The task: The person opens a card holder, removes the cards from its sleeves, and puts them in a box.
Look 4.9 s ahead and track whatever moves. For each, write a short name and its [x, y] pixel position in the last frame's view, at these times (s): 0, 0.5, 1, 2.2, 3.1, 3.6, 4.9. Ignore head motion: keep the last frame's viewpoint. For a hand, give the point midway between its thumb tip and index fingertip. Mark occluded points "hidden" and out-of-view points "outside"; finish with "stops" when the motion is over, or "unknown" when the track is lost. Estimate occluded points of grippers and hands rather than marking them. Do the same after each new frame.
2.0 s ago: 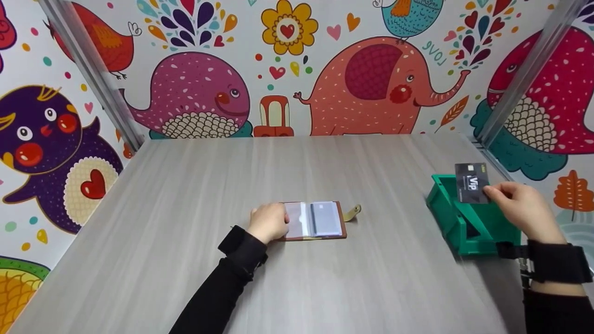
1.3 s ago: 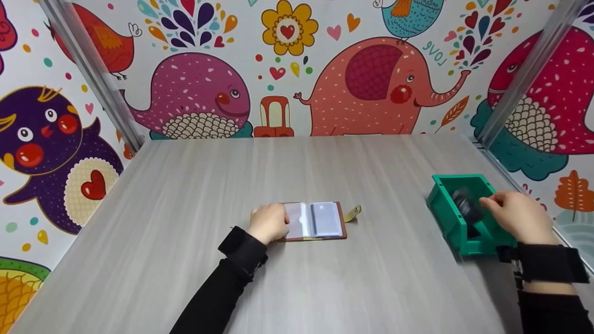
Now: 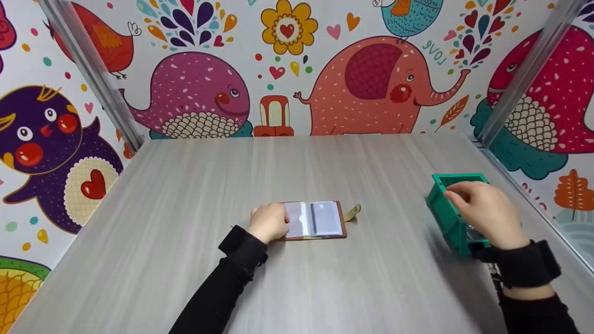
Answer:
right hand: [445, 196] [410, 200] [376, 205] [338, 211] [334, 211] [333, 213] [321, 223]

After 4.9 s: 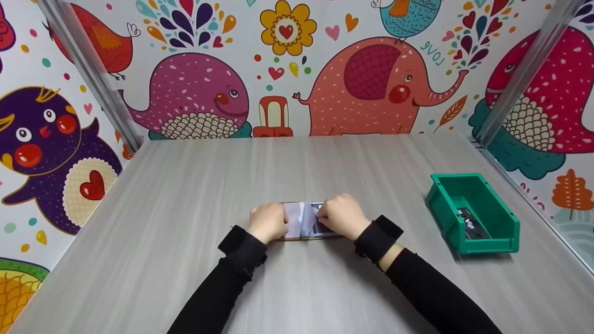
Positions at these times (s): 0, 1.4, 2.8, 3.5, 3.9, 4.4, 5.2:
left hand: [284, 231] [309, 227] [307, 227] [300, 226] [289, 224] [282, 226] [281, 229]

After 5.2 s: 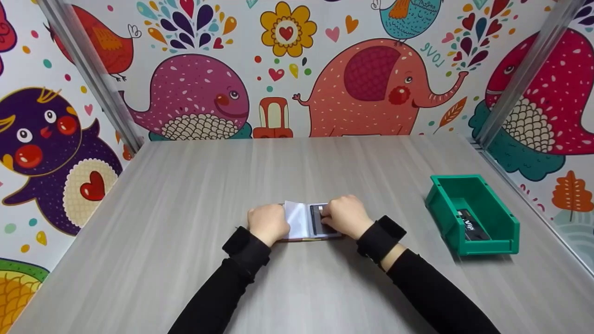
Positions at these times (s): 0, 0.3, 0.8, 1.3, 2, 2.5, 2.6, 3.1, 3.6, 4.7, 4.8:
left hand: [281, 230] [280, 229] [279, 226] [279, 225] [279, 225] [279, 225] [279, 225] [279, 225] [279, 225] [304, 226] [305, 226]
right hand: [325, 226] [326, 227] [325, 226] [325, 226] [335, 218] stops

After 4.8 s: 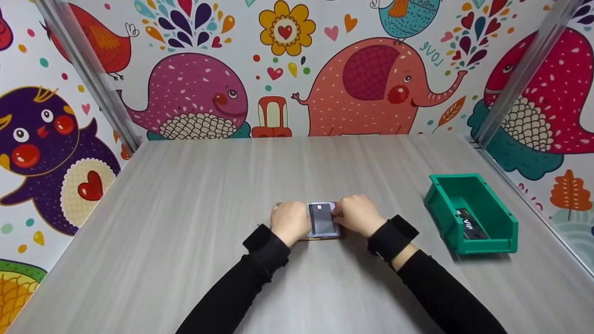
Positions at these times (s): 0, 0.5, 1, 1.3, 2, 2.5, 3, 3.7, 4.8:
plain black chip card: [321, 219] [322, 219] [321, 219] [321, 219] [320, 219] [319, 219] [316, 219] [305, 219] [306, 208]
left hand: [304, 226] [307, 226] [308, 226] [308, 226] [309, 225] [308, 224] [303, 226] [294, 228] [289, 219]

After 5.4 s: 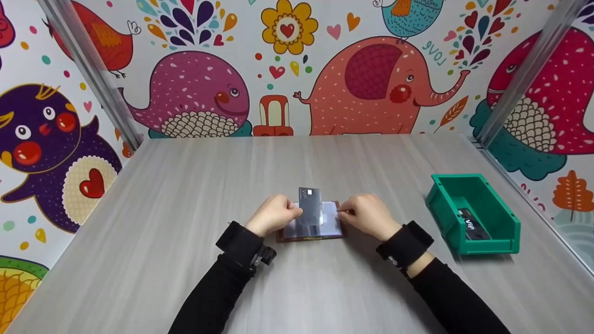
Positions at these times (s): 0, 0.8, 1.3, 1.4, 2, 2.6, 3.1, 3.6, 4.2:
plain black chip card: [310, 206] [320, 205] [323, 207] [323, 207] [323, 206] [346, 196] [388, 181] [417, 178] [455, 180]
left hand: [294, 219] [303, 217] [305, 220] [305, 220] [305, 222] [289, 226] [283, 229] stops
right hand: [338, 218] [335, 220] [334, 219] [333, 219] [336, 219] [359, 209] [400, 197] [430, 192] [469, 192]

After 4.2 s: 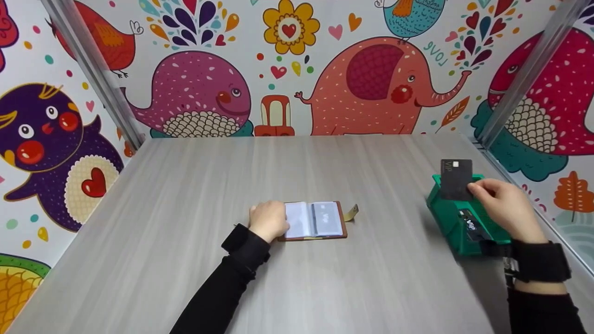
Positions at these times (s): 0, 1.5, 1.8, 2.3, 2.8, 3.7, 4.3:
plain black chip card: [457, 180] [478, 194] [477, 199] [472, 222] stops
right hand: [470, 192] [492, 201] [491, 206] [487, 206] [477, 203] [442, 200] [398, 203]

